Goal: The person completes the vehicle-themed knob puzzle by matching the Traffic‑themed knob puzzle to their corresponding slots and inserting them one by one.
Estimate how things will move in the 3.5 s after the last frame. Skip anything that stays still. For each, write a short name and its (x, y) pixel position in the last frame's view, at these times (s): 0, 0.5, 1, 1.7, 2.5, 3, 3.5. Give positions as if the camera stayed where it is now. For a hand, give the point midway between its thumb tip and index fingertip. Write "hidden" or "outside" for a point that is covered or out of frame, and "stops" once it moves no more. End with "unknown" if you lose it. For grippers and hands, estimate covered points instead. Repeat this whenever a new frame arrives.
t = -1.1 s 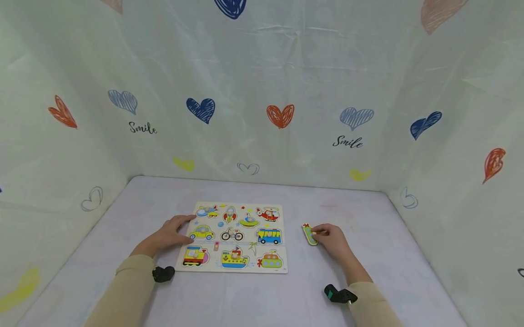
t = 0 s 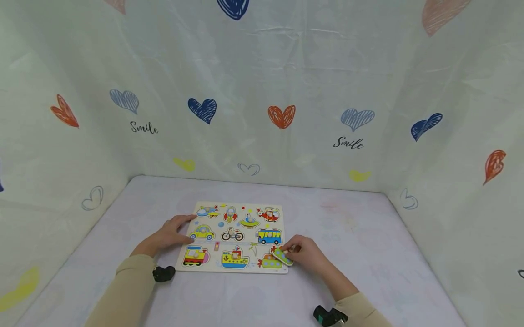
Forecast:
green submarine puzzle piece: (282, 257) (276, 260) (275, 261) (272, 262) stops
right hand: (281, 256) (276, 260) (271, 261) (268, 263) stops

